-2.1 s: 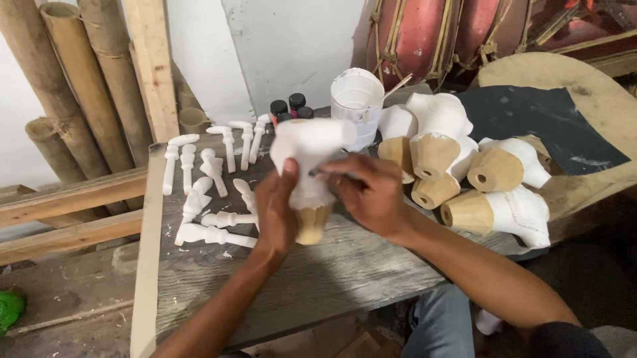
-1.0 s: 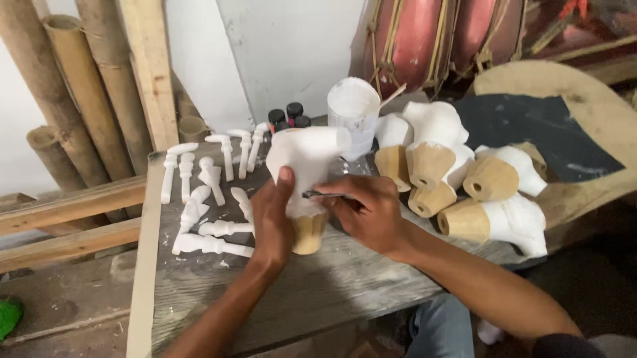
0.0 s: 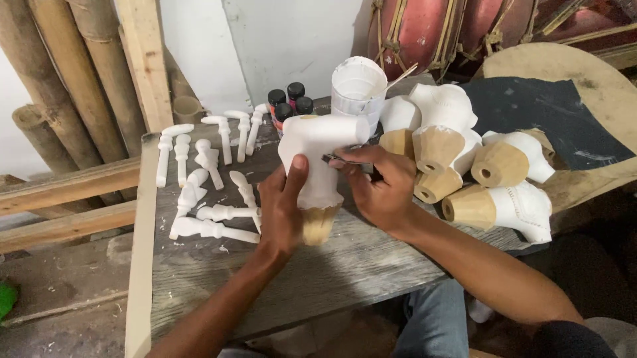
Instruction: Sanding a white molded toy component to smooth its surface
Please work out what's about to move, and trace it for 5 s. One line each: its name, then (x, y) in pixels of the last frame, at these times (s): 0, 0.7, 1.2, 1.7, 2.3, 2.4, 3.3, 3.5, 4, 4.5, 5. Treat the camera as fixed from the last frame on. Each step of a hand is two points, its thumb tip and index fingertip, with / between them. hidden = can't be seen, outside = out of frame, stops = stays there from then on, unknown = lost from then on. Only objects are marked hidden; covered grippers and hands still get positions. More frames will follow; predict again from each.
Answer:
white-painted wooden puppet torso: (318, 171) (305, 168) (318, 167) (323, 176) (321, 173) (314, 169) (314, 166) (322, 169) (311, 163) (312, 166) (315, 167)
small folded gray sandpaper: (338, 160) (323, 185) (332, 168) (334, 161) (331, 159) (322, 179) (319, 178) (336, 164) (322, 182) (324, 175) (330, 174)
left hand: (311, 153)/(324, 183) (293, 139)/(321, 168) (292, 143)/(332, 177) (305, 151)/(333, 186) (299, 156)/(325, 180) (290, 155)/(315, 175) (292, 155)/(329, 163) (302, 157)/(328, 174) (288, 153)/(309, 164) (286, 158)/(318, 160) (294, 156)/(334, 174)
right hand: (341, 155)/(338, 155) (317, 180)/(316, 180) (332, 168)/(325, 165) (334, 160)/(329, 158) (336, 160)/(328, 157) (323, 171)/(316, 172) (323, 177)/(318, 175) (341, 159)/(340, 161) (314, 178)/(320, 175) (321, 178)/(326, 177) (322, 176)/(326, 173)

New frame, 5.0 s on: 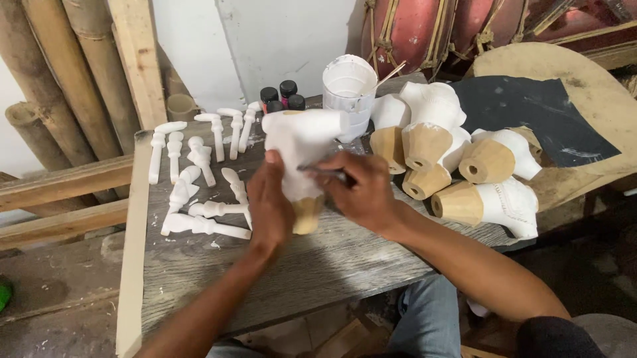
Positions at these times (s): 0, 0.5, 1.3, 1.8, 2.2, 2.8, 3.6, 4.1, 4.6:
white-painted wooden puppet torso: (302, 162) (301, 160) (305, 167) (290, 162) (290, 163) (301, 166) (301, 167) (319, 174) (320, 179)
small folded gray sandpaper: (317, 170) (316, 177) (321, 176) (314, 186) (313, 186) (317, 168) (309, 190) (349, 154) (345, 154)
left hand: (280, 151)/(322, 170) (261, 151)/(318, 171) (262, 146)/(314, 164) (249, 134)/(297, 146) (245, 142)/(306, 157) (252, 141)/(318, 152) (272, 155)/(314, 172) (292, 157)/(325, 186) (303, 171)/(329, 186)
right hand: (310, 171)/(313, 169) (311, 176)/(314, 175) (322, 173)/(321, 173) (308, 178)/(309, 178) (306, 182)/(311, 181) (334, 166)/(321, 165) (319, 185)/(307, 183) (330, 145)/(338, 143) (333, 150)/(344, 157)

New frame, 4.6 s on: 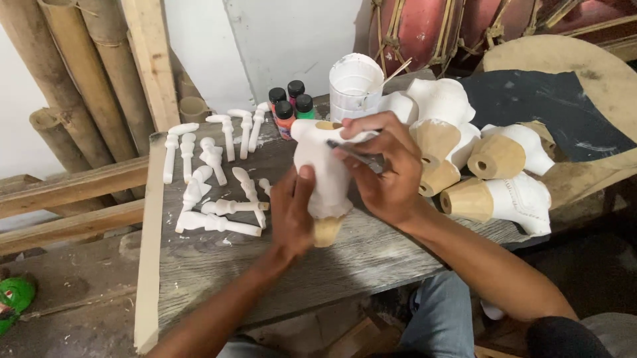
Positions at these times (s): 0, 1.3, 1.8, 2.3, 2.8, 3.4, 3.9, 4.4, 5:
white-painted wooden puppet torso: (325, 176) (325, 173) (329, 172) (313, 152) (338, 164) (358, 169) (356, 172) (322, 151) (319, 149)
small folded gray sandpaper: (349, 151) (349, 152) (348, 172) (364, 128) (375, 112) (381, 111) (396, 114) (347, 160) (323, 187)
left hand: (308, 169)/(335, 183) (326, 173)/(327, 152) (329, 172)/(342, 182) (338, 177)/(284, 136) (352, 191)/(312, 148) (353, 188)/(341, 148) (359, 199)/(353, 165) (296, 159)/(321, 148) (280, 167)/(295, 123)
right hand: (337, 148)/(348, 154) (341, 148)/(355, 157) (337, 169)/(340, 173) (352, 127)/(357, 136) (368, 106)/(361, 110) (376, 100)/(368, 112) (389, 101)/(379, 108) (330, 157)/(353, 160) (313, 173)/(328, 179)

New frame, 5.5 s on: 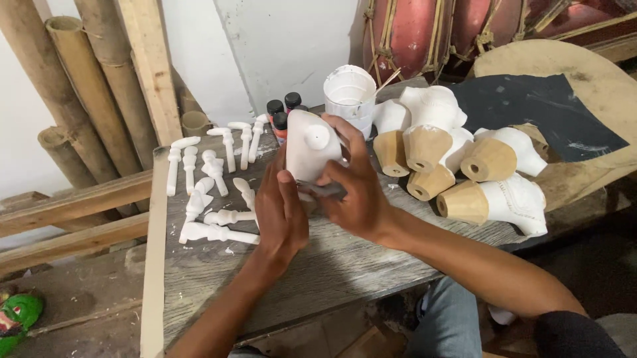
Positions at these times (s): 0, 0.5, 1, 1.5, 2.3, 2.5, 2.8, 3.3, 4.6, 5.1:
white-painted wooden puppet torso: (311, 157) (310, 158) (312, 158) (314, 163) (312, 165) (301, 163) (311, 167) (308, 164) (303, 168) (300, 161)
small folded gray sandpaper: (318, 189) (318, 186) (322, 181) (328, 170) (336, 165) (314, 182) (338, 160) (336, 160) (331, 165) (315, 182)
left hand: (278, 177)/(289, 139) (276, 177)/(280, 134) (288, 172)/(285, 135) (286, 174)/(294, 138) (285, 174)/(288, 137) (272, 156)/(303, 149) (287, 172)/(291, 142) (291, 157)/(313, 160) (284, 174)/(292, 145) (276, 161)/(291, 143)
right hand: (303, 181)/(326, 182) (301, 182)/(328, 180) (303, 178)/(331, 172) (306, 170)/(332, 166) (320, 163)/(346, 170) (297, 180)/(323, 178) (328, 157)/(345, 159) (318, 154)/(336, 155) (314, 165)/(337, 166) (296, 181)/(319, 180)

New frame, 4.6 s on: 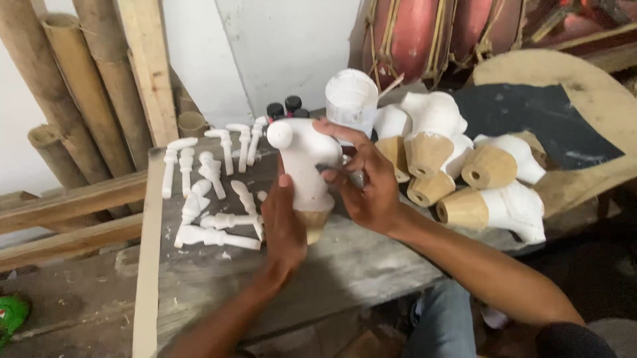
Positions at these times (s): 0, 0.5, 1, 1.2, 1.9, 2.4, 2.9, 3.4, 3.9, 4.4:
white-painted wooden puppet torso: (308, 173) (304, 166) (311, 167) (305, 167) (303, 168) (310, 166) (308, 166) (304, 163) (308, 163) (318, 165)
small folded gray sandpaper: (336, 171) (320, 188) (344, 162) (330, 176) (323, 174) (347, 162) (334, 164) (315, 186) (326, 175) (350, 158)
left hand: (288, 179)/(295, 149) (280, 166)/(294, 147) (288, 172)/(287, 140) (285, 173)/(287, 142) (280, 174)/(293, 157) (287, 176)/(286, 144) (287, 173)/(285, 139) (281, 166)/(276, 131) (289, 164)/(281, 126) (300, 167)/(292, 133)
right hand: (319, 170)/(342, 172) (300, 187)/(324, 185) (328, 158)/(352, 166) (312, 173)/(335, 173) (308, 173)/(331, 171) (332, 158)/(353, 166) (320, 161)/(339, 169) (300, 184)/(321, 182) (309, 177)/(330, 177) (337, 155)/(353, 165)

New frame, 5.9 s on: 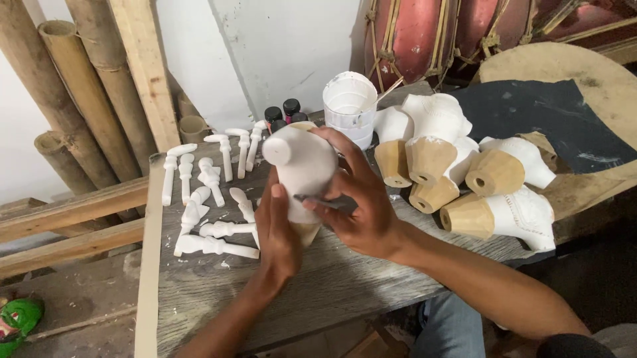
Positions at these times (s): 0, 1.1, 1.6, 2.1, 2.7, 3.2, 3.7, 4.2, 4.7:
white-painted wooden puppet torso: (303, 177) (309, 171) (303, 169) (305, 169) (308, 172) (307, 175) (317, 182) (327, 187) (328, 184)
small folded gray sandpaper: (320, 201) (334, 167) (321, 187) (316, 188) (318, 189) (314, 189) (340, 167) (344, 170) (347, 158)
left hand: (274, 188)/(283, 150) (339, 217)/(277, 143) (329, 207)/(265, 142) (325, 206)/(270, 144) (325, 212)/(272, 147) (335, 213)/(273, 150) (354, 226)/(287, 161) (357, 232)/(295, 167) (363, 239)/(312, 169)
right hand: (306, 196)/(325, 198) (327, 168)/(345, 170) (300, 194)/(324, 190) (296, 188)/(325, 191) (307, 191)/(328, 191) (306, 193)/(331, 189) (320, 164)/(349, 168) (333, 167)/(362, 183) (333, 156)/(364, 166)

